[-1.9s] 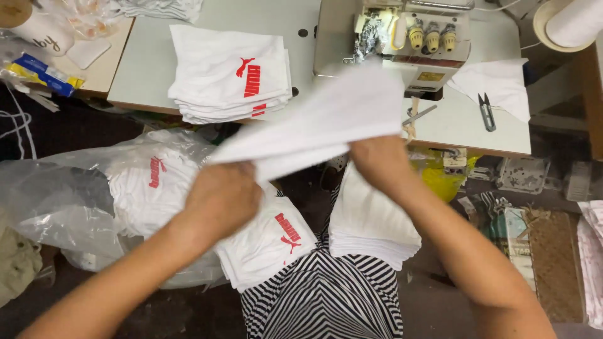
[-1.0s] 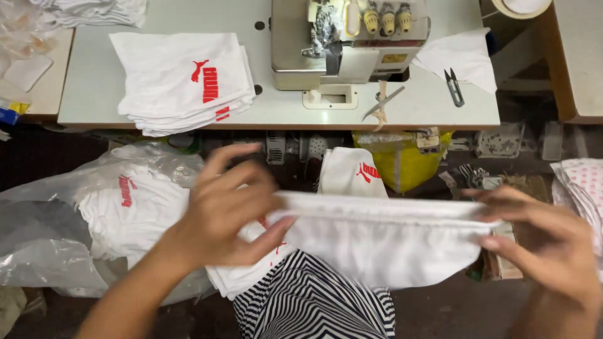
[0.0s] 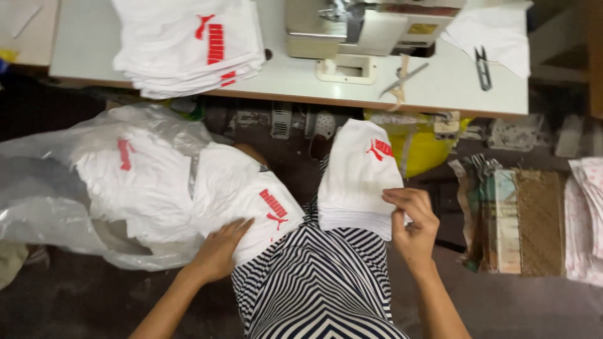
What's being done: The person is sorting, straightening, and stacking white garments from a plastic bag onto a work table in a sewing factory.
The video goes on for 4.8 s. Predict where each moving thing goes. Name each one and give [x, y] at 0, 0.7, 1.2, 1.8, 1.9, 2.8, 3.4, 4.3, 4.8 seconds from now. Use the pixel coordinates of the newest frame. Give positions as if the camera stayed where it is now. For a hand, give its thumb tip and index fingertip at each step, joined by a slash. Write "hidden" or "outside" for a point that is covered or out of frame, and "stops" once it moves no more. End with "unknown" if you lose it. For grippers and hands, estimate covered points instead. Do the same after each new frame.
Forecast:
white shorts with red logo: [247, 202] [222, 195] [229, 198] [237, 199] [239, 196] [338, 73] [256, 210] [416, 174] [365, 169]
left hand: [227, 259]/[252, 220] [227, 218]/[215, 196] [232, 245]/[234, 234] [230, 235]/[234, 239] [223, 236]/[235, 229] [256, 159]/[238, 147] [266, 148]/[240, 153] [397, 143]/[409, 129] [319, 212]/[320, 205]
right hand: [398, 206]/[380, 199] [237, 185]/[225, 170] [290, 227]/[278, 216] [247, 238]/[243, 233] [248, 228]/[240, 226] [375, 109]/[367, 81] [320, 146]/[300, 159] [528, 159]/[539, 165] [416, 219]/[401, 209]

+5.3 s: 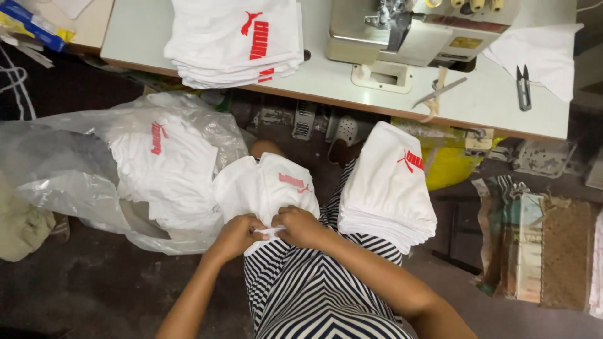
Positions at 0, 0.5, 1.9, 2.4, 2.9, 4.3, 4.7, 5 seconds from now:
white shorts with red logo: [268, 196] [269, 202] [371, 148] [446, 237] [429, 157] [402, 205] stops
white shorts with red logo: hidden hidden [276, 214] [276, 214] [276, 214] [297, 258] [279, 212] [370, 162]
left hand: [267, 237]/[266, 232] [240, 191]/[239, 183] [322, 170]/[312, 163] [425, 152]/[420, 150] [369, 185]/[369, 188] [271, 213]/[285, 217] [277, 175]/[245, 189] [305, 181]/[275, 169]
right hand: [280, 231]/[274, 227] [292, 179]/[286, 156] [456, 130]/[449, 154] [538, 211]/[536, 205] [473, 222]/[465, 218] [350, 241]/[352, 240] [337, 203]/[323, 170] [441, 165]/[466, 178]

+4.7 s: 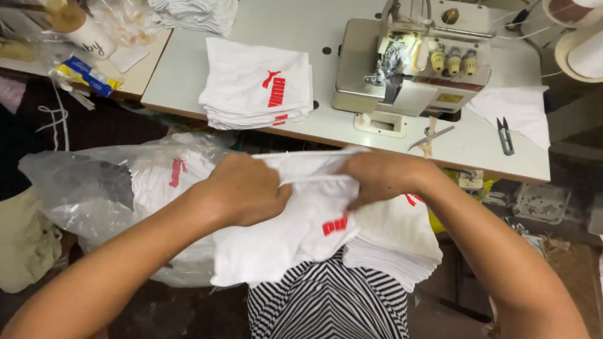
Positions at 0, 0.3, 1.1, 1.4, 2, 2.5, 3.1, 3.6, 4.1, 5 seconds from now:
white shorts with red logo: [287, 221] [366, 171] [480, 157] [416, 204] [421, 207] [418, 206] stops
left hand: [288, 187]/[259, 200] [313, 186]/[289, 175] [420, 176]/[421, 171] [362, 228]/[366, 224] [440, 248]/[445, 241] [439, 254]/[444, 237] [440, 252]/[444, 231] [443, 247]/[443, 225] [442, 250]/[442, 226] [445, 249]/[443, 220]
right hand: [339, 216]/[326, 188] [424, 178]/[444, 188] [531, 222]/[529, 219] [454, 256]/[440, 248] [459, 281]/[451, 256] [446, 253]/[438, 256] [444, 246]/[435, 245] [458, 255]/[446, 260] [449, 245]/[441, 252] [450, 252]/[440, 256]

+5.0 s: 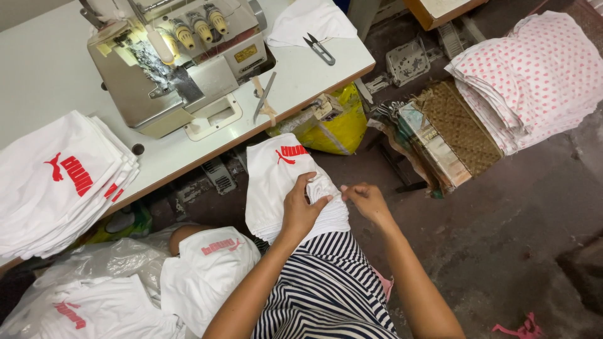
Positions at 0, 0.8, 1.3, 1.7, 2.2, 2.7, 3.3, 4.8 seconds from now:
stack of folded white shorts: [290, 188] [290, 188] [290, 188] [290, 188] [290, 188] [290, 188] [290, 188] [278, 182]
left hand: [330, 199]/[314, 175] [329, 197]/[315, 176] [334, 198]/[334, 191] [338, 197]/[339, 183] [342, 204]/[343, 184] [343, 203]/[343, 198] [347, 204]/[341, 197] [261, 206]/[266, 194]
right hand: [344, 190]/[341, 199] [338, 194]/[341, 200] [340, 187]/[337, 195] [346, 184]/[341, 196] [346, 185]/[340, 200] [351, 186]/[347, 200] [351, 196]/[348, 210] [292, 191]/[331, 169]

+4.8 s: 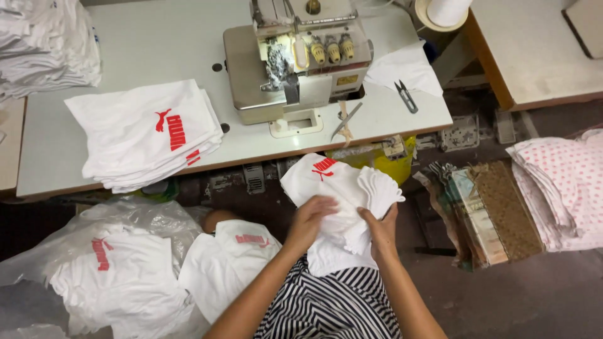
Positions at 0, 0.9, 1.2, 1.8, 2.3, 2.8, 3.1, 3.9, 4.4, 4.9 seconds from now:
stack of folded white shorts: [343, 196] [226, 172] [121, 104] [141, 116] stops
white shorts with red logo: [118, 278] [118, 278] [118, 278] [118, 278] [118, 278] [118, 278] [95, 278] [147, 293] [221, 270] [221, 270]
bunch of white shorts: [118, 282] [118, 282] [118, 282] [118, 282] [118, 282] [118, 282] [118, 282] [118, 282] [118, 282] [128, 273]
left hand: [324, 212]/[333, 202] [136, 184]/[157, 171] [47, 126]/[39, 122] [32, 129]/[35, 139] [43, 165]/[46, 158] [173, 262]/[122, 264] [132, 275]/[109, 268] [194, 313]/[155, 279] [152, 288]/[129, 280] [91, 291]/[89, 273]
right hand: [360, 208]/[396, 201] [275, 133]/[262, 136] [178, 74]/[175, 82] [191, 81]/[202, 78] [202, 151]/[200, 127] [257, 290]/[247, 281] [266, 289]/[260, 279] [273, 241]/[266, 229] [286, 231]/[280, 219] [305, 232]/[300, 223]

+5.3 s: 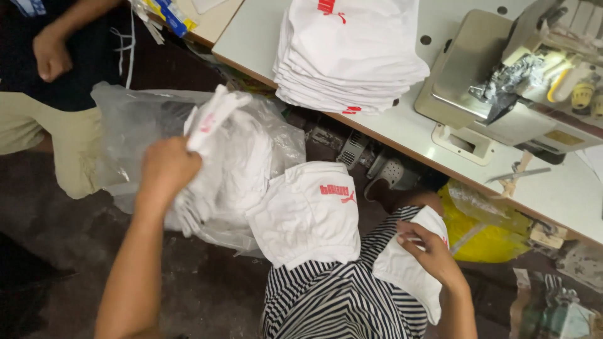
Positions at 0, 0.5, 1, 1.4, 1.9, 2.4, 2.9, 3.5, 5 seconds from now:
bunch of white shorts: [209, 155] [325, 243] [317, 236] [336, 228] stops
white shorts with red logo: hidden [253, 236] [231, 217] [271, 219] [318, 222] [329, 234] [351, 238] [453, 293] [523, 313]
left hand: [190, 157]/[189, 155] [324, 246]/[331, 236] [207, 195]/[208, 189] [241, 195]/[238, 184] [251, 208]/[254, 195] [285, 276]/[301, 278] [347, 267]/[338, 236] [407, 230]/[435, 247] [472, 253]/[473, 254]
right hand: [399, 239]/[395, 224] [367, 226]/[364, 226] [339, 238]/[346, 210] [343, 250]/[339, 227] [346, 249]/[338, 242] [309, 282]/[314, 276] [355, 251]/[362, 242] [429, 231]/[426, 226] [568, 322]/[575, 321]

